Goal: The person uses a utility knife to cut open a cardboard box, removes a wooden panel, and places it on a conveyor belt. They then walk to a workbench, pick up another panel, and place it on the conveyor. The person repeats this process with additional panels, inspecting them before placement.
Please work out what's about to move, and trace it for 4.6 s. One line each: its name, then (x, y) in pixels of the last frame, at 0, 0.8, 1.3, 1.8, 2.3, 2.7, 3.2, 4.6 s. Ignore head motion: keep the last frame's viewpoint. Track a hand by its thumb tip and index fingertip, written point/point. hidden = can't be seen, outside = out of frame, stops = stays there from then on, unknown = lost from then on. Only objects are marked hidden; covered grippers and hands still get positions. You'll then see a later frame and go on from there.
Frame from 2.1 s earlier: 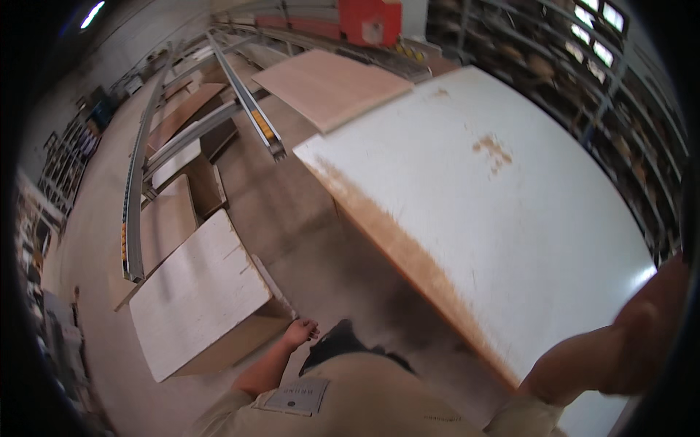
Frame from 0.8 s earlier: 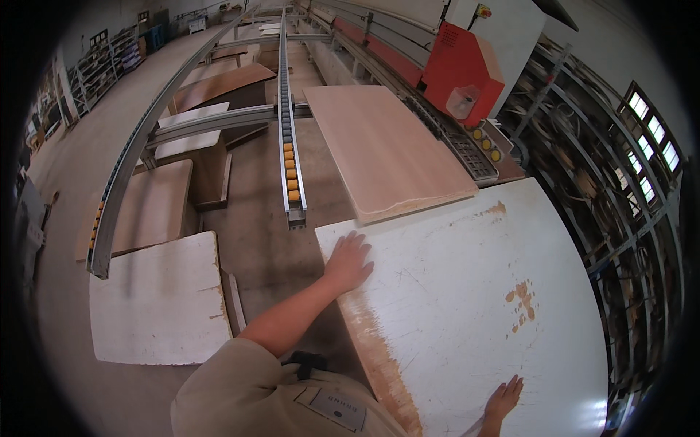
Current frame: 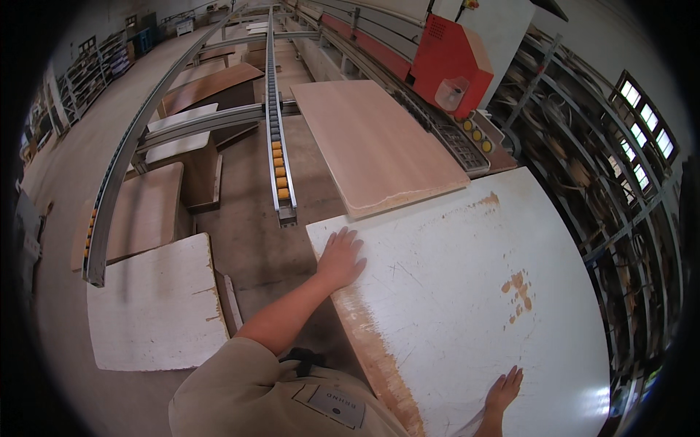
left hand: (362, 261)/(359, 243) (346, 241)/(344, 227) (396, 283)/(402, 276) (470, 330)/(487, 309) (409, 377)/(424, 352) (425, 348)/(432, 339) (422, 266)/(420, 267) (451, 249)/(451, 247)

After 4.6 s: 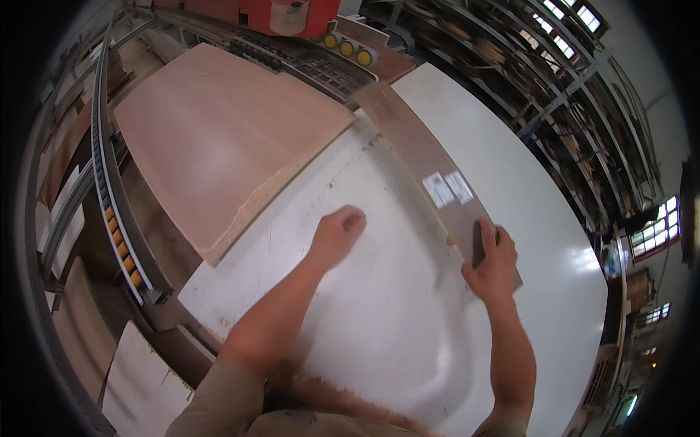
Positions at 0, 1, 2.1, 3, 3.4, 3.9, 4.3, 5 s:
taped bundle of narrow brown wooden panels with white labels: (443, 184) outside hidden outside hidden hidden hidden hidden
left hand: (363, 224)/(364, 219) outside unknown
right hand: (471, 265)/(486, 221) outside unknown

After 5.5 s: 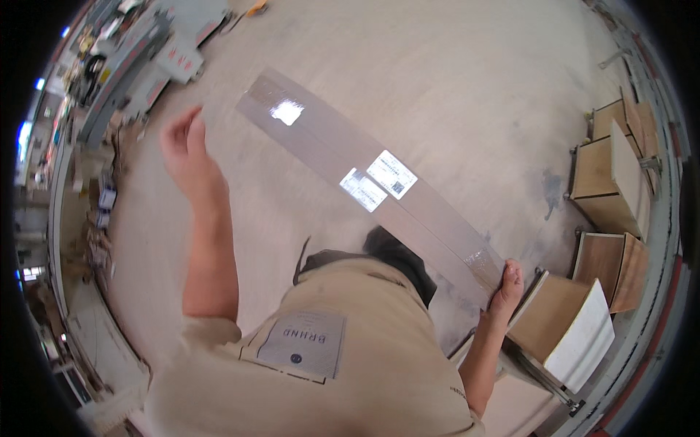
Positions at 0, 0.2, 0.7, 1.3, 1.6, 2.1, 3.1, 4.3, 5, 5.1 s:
taped bundle of narrow brown wooden panels with white labels: (383, 186) (448, 91) (506, 0) outside outside outside outside outside stops
left hand: (216, 119)/(213, 107) (390, 64)/(381, 60) outside outside outside outside outside outside stops
right hand: (511, 266)/(505, 266) (565, 192)/(557, 195) (592, 82)/(584, 83) (596, 47)/(591, 51) (585, 25)/(581, 28) outside outside stops

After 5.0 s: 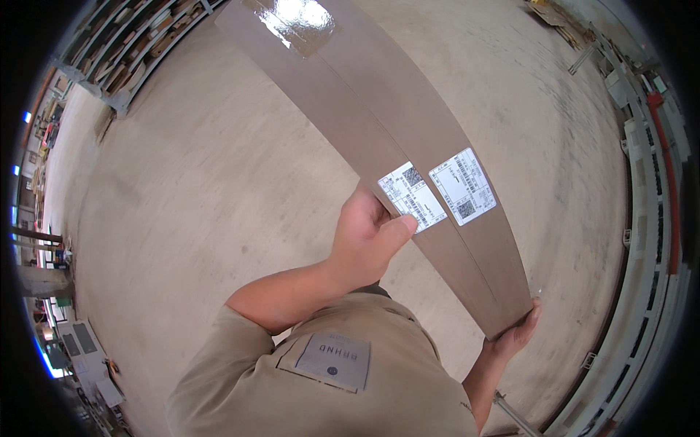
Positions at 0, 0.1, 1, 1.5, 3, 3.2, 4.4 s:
taped bundle of narrow brown wooden panels with white labels: (432, 186) (437, 190) (616, 224) (581, 152) outside outside outside
left hand: (407, 220)/(411, 177) (414, 218)/(418, 179) (618, 246)/(610, 185) (585, 145)/(579, 126) outside outside outside
right hand: (539, 308)/(532, 299) (539, 312)/(532, 304) (614, 232)/(600, 225) (625, 196)/(612, 169) (555, 4)/(548, 1) outside outside

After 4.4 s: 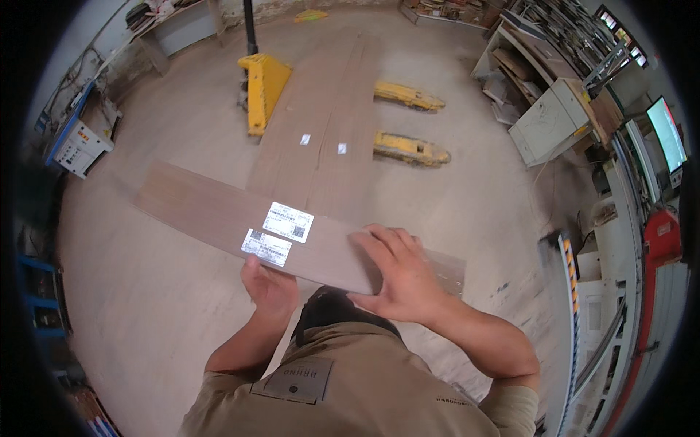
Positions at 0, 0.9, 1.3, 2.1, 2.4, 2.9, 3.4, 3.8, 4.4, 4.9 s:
taped bundle of narrow brown wooden panels with white labels: (287, 235) (577, 83) (605, 110) (633, 165) (634, 172) (637, 179) (640, 190) (641, 194) (640, 195) (644, 215)
left hand: (249, 255)/(266, 220) (544, 86)/(563, 83) (581, 109)/(596, 109) (618, 157)/(624, 156) (619, 163)/(623, 163) (621, 169)/(625, 170) (626, 182)/(628, 179) (629, 190)/(630, 186) (628, 191)/(628, 186) (634, 215)/(633, 212)
right hand: (360, 294)/(360, 235) (584, 136)/(591, 123) (608, 154)/(614, 144) (629, 190)/(632, 181) (630, 194)/(632, 189) (632, 200)/(632, 205) (635, 210)/(636, 217) (636, 216)/(637, 222) (634, 232)/(636, 237) (634, 244)/(636, 248)

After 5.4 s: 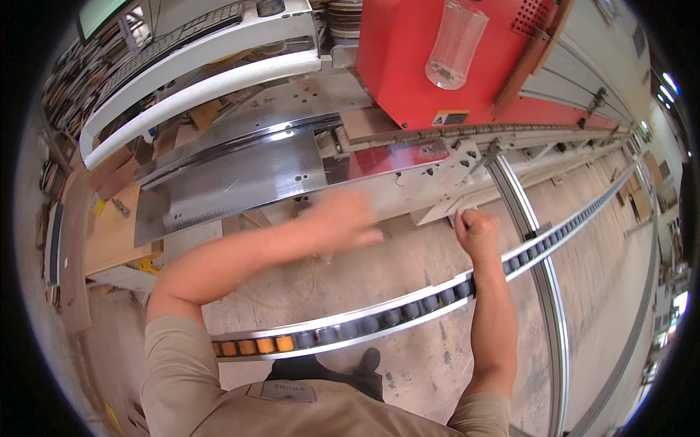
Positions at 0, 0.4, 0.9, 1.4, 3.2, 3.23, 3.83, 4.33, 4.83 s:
left hand: (370, 240)/(364, 219) (373, 339)/(408, 296) (394, 357)/(417, 345) unknown
right hand: (456, 215)/(467, 231) (378, 410)/(377, 423) outside outside outside outside outside (583, 431)/(580, 432) (603, 402)/(601, 403)

